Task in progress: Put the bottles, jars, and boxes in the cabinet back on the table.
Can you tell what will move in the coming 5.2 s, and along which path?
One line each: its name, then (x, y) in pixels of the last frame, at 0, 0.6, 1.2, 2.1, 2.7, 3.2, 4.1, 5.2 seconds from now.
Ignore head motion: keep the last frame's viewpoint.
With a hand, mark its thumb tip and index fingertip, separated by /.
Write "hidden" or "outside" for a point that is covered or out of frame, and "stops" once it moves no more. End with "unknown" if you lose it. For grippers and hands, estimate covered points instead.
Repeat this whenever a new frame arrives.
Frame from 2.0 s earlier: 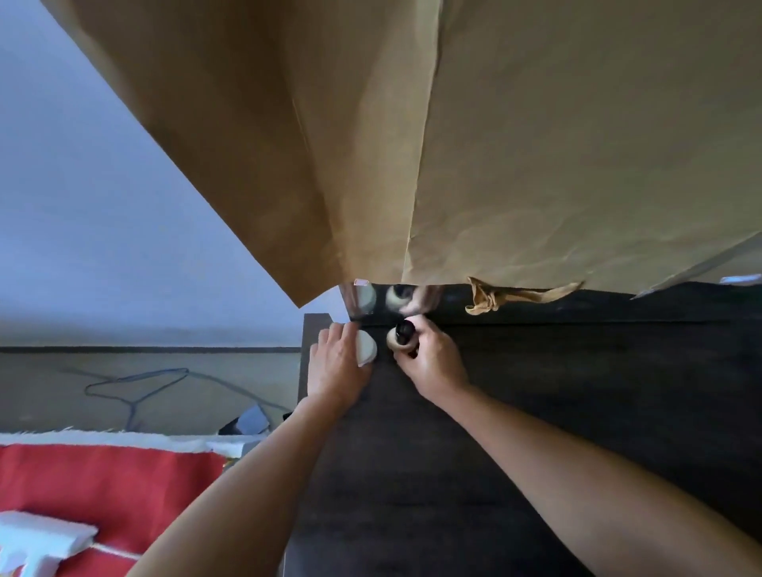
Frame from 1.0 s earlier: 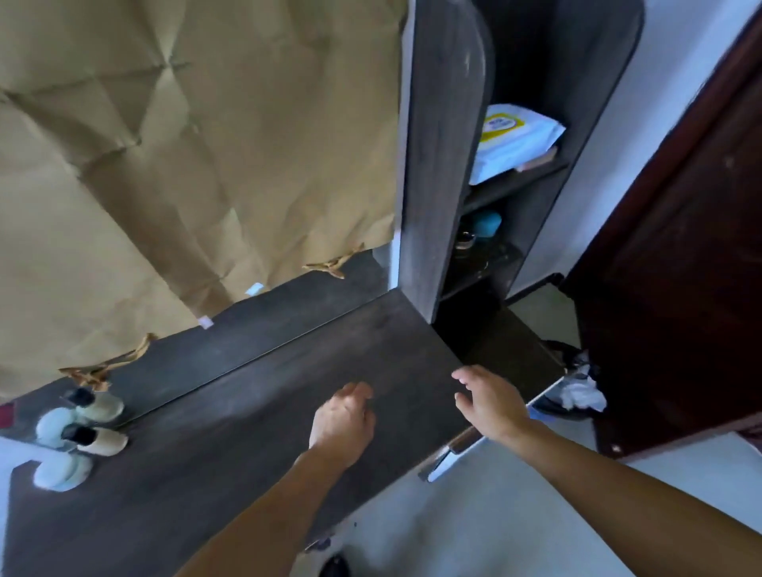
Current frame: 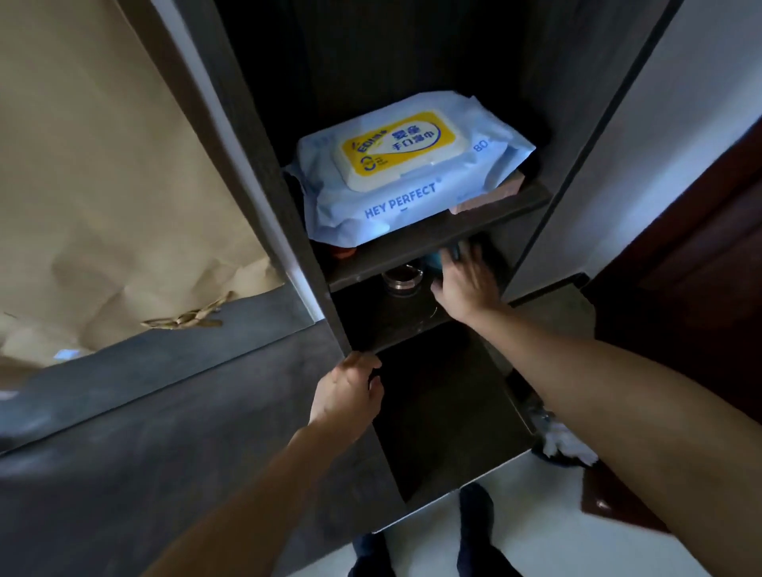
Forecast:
clear round powder jar: (404, 277) (406, 271) (414, 318) outside outside (11, 469) outside outside
teal jar: (437, 258) (468, 292) (499, 361) (109, 550) (44, 464) (36, 452) (47, 452) (47, 452)
left hand: (375, 374)/(378, 358) (414, 303)/(391, 280) (432, 329)/(403, 304) outside outside (7, 486)/outside (106, 526)/(94, 527) (413, 256)/(403, 243)
right hand: (434, 286)/(442, 250) (461, 311)/(461, 276) (494, 388)/(492, 346) outside/(96, 522) (41, 490)/(38, 441) (29, 477)/(32, 439) (219, 496)/(229, 465) (443, 76)/(475, 56)

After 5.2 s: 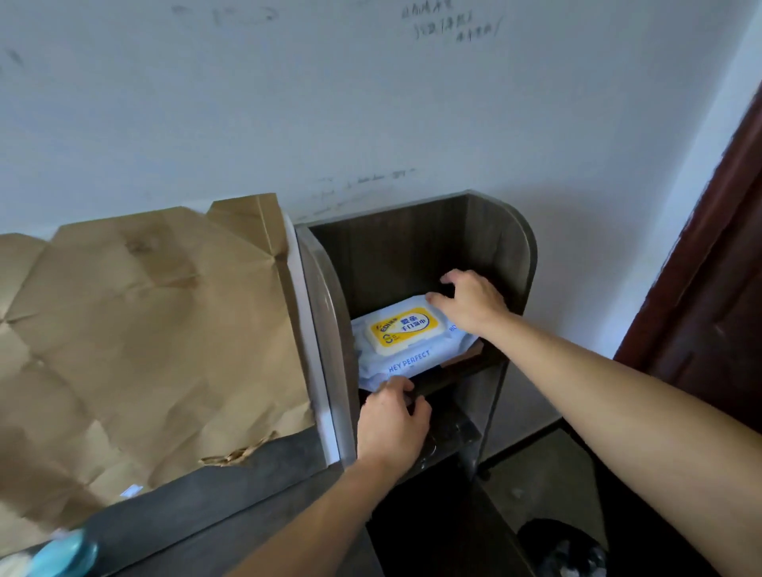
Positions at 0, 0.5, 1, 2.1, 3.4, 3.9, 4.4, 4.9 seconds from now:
blue pack of wet wipes: (407, 337) (401, 328) (438, 340) outside outside stops
flat pink box: (467, 353) (467, 353) (467, 353) (467, 353) (444, 331) (452, 347) (367, 554) outside
tiny pink round pot: (371, 391) (371, 391) (371, 391) (371, 391) hidden hidden outside outside
left hand: (420, 395)/(412, 387) (411, 335)/(416, 353) (443, 348)/(424, 371) outside (386, 389)/(380, 363) (402, 427)/(404, 416) outside outside
right hand: (428, 293)/(443, 281) (427, 285)/(426, 283) (496, 312)/(502, 312) outside (432, 362)/(441, 324) (453, 378)/(455, 340) outside/(371, 542) outside

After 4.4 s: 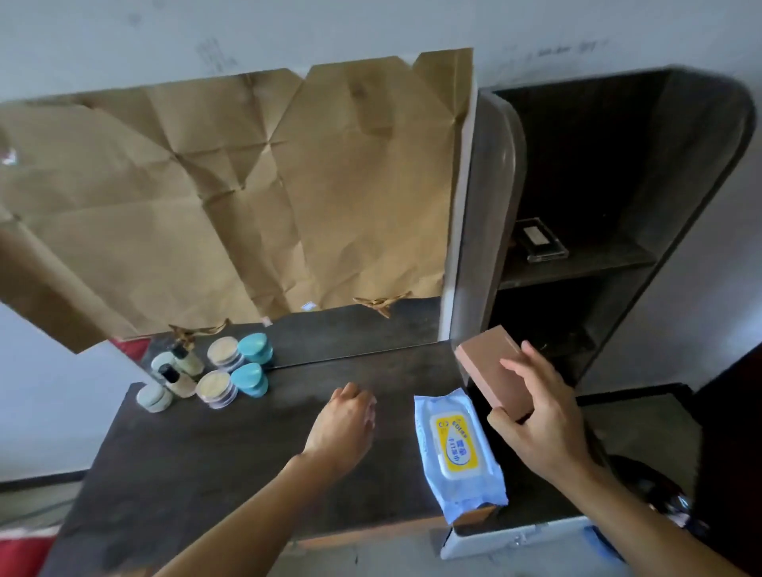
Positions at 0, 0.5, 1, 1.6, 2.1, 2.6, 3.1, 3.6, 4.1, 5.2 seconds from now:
flat pink box: (498, 371) (337, 392) (288, 381) stops
tiny pink round pot: (370, 412) (279, 443) hidden hidden (331, 369) stops
black compact case with label: (539, 239) (539, 239) (539, 239) (539, 239) (539, 239) (539, 239) (541, 237) (570, 239) (602, 252) (613, 338)
small clear pinkish case: (508, 234) (508, 234) (508, 234) (508, 234) (508, 234) (508, 234) (508, 234) (508, 234) (498, 232) (517, 339)
left hand: (367, 411)/(372, 408) (274, 435)/(278, 433) (229, 437)/(232, 438) (328, 359)/(329, 357) (321, 379)/(324, 368) (350, 390)/(351, 383) (454, 354)/(456, 350) (547, 276)/(546, 267) (533, 242)/(513, 235) (519, 359)/(507, 333)
right hand: (497, 408)/(502, 364) (340, 413)/(340, 387) (310, 393)/(291, 382) (398, 400)/(395, 380) (397, 401)/(396, 381) (443, 407)/(442, 384) (551, 248)/(566, 225) (578, 256)/(587, 226) (616, 267)/(618, 242) (605, 373)/(620, 317)

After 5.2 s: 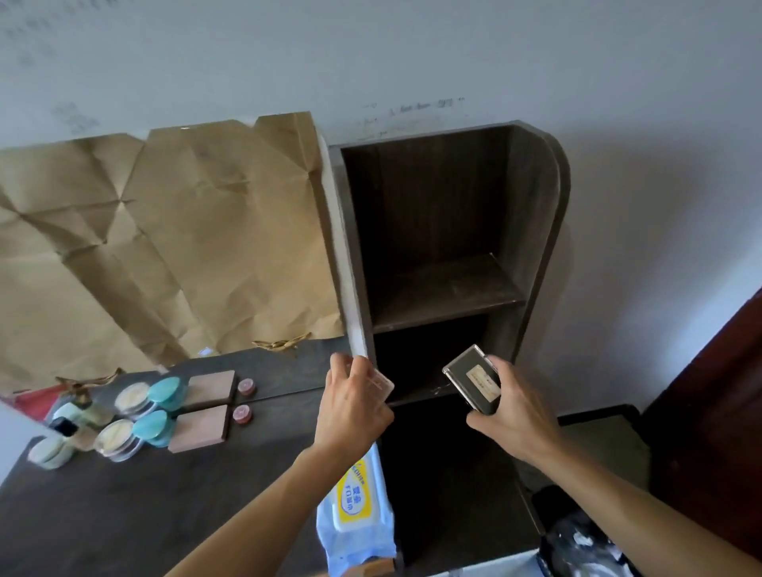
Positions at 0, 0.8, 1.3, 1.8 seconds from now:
black compact case with label: (476, 379) (279, 422) (264, 412) (260, 408)
small clear pinkish case: (377, 385) (177, 513) (187, 473) (305, 400)
left hand: (381, 406)/(369, 380) (183, 521)/(169, 499) (191, 487)/(186, 461) (305, 411)/(314, 386)
right hand: (466, 417)/(485, 358) (287, 440)/(290, 411) (273, 427)/(271, 394) (336, 450)/(344, 435)

